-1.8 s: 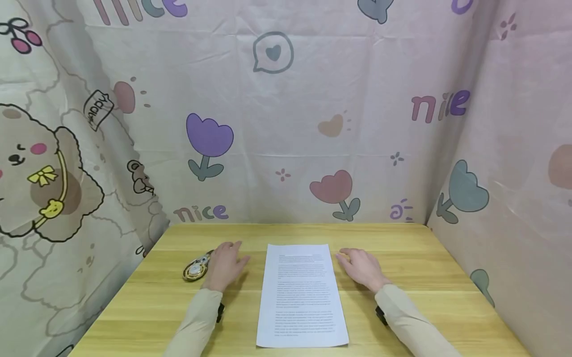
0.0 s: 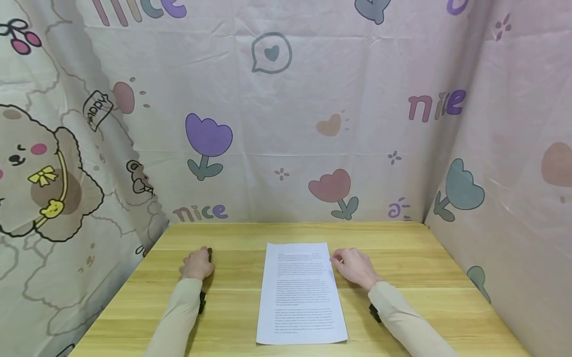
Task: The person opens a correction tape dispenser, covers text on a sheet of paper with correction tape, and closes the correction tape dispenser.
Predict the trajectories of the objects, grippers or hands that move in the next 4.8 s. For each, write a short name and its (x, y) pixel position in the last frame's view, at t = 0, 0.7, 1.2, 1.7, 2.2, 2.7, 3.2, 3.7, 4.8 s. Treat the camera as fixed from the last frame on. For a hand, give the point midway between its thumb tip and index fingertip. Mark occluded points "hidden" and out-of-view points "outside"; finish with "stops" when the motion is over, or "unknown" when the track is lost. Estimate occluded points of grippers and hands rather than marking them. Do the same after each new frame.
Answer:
correction tape dispenser: hidden (215, 248) (228, 259) (239, 256) (255, 266) (279, 261) (293, 255) (298, 255) (303, 251)
small dark dispenser cap: (210, 252) (213, 240) (229, 241) (238, 237) (249, 243) (266, 245) (277, 248) (281, 252) (261, 246)
left hand: (201, 260) (209, 249) (224, 243) (235, 240) (248, 247) (270, 248) (279, 249) (280, 254) (263, 250)
right hand: (326, 262) (322, 264) (313, 265) (305, 272) (294, 270) (287, 262) (289, 254) (287, 256) (297, 253)

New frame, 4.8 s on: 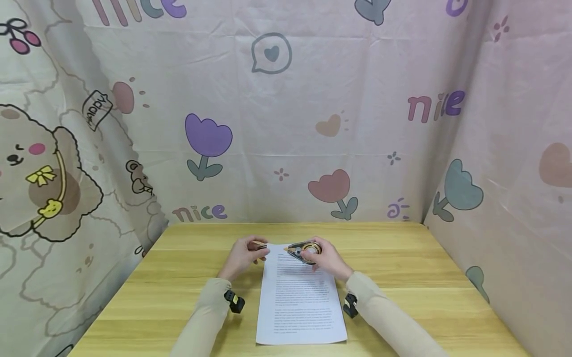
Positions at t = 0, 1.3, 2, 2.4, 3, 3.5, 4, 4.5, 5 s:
small dark dispenser cap: (261, 246) hidden hidden (229, 266) stops
left hand: (263, 250) (226, 269) (235, 260) (261, 257) (274, 272) (276, 276) stops

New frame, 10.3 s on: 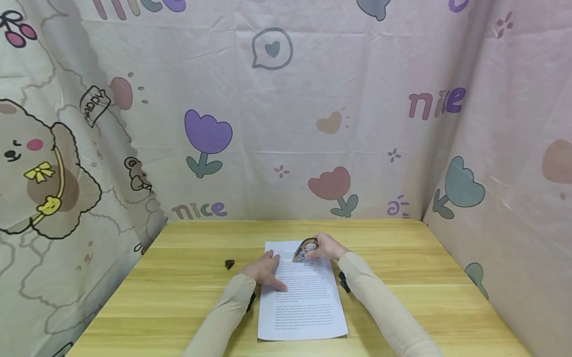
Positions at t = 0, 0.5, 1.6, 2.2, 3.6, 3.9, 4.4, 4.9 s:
correction tape dispenser: (306, 249) (307, 248) (310, 248) (311, 248) (314, 248) stops
right hand: (301, 256) (303, 257) (307, 255) (308, 256) (312, 255) stops

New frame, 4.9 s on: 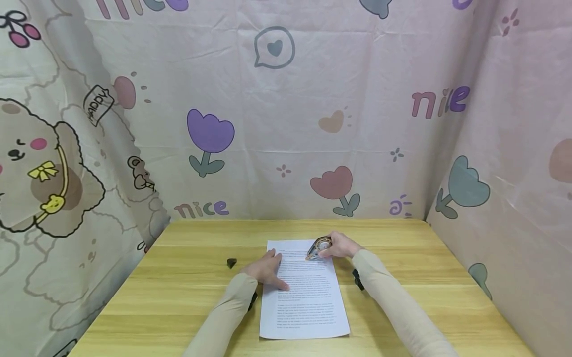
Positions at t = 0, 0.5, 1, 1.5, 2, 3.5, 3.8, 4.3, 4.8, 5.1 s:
correction tape dispenser: (319, 247) (320, 247) (321, 247) (323, 247) (324, 247) (327, 247) (328, 248) (329, 247) (332, 245) (332, 244)

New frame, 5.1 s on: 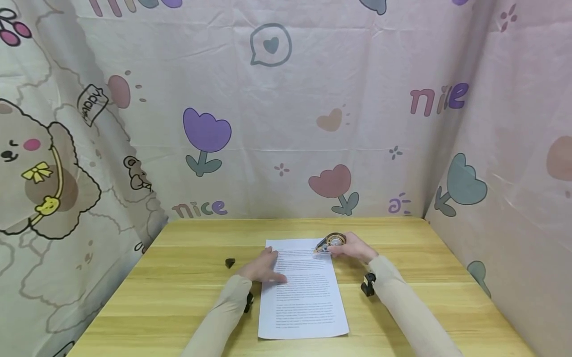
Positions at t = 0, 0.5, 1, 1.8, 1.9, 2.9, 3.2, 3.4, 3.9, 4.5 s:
correction tape dispenser: (331, 243) (330, 246) (325, 246) (325, 247) (324, 247) (316, 244) (309, 247) (306, 247) (303, 249) (303, 252)
small dark dispenser cap: (230, 262) hidden hidden hidden (234, 257) (266, 246) (275, 247) (278, 249) (282, 249) (286, 251)
left hand: (275, 269) (245, 268) (226, 266) (226, 266) (231, 264) (267, 248) (276, 251) (280, 252) (284, 253) (285, 255)
right hand: (324, 250) (324, 253) (321, 253) (319, 254) (319, 254) (310, 250) (303, 253) (301, 253) (297, 255) (294, 258)

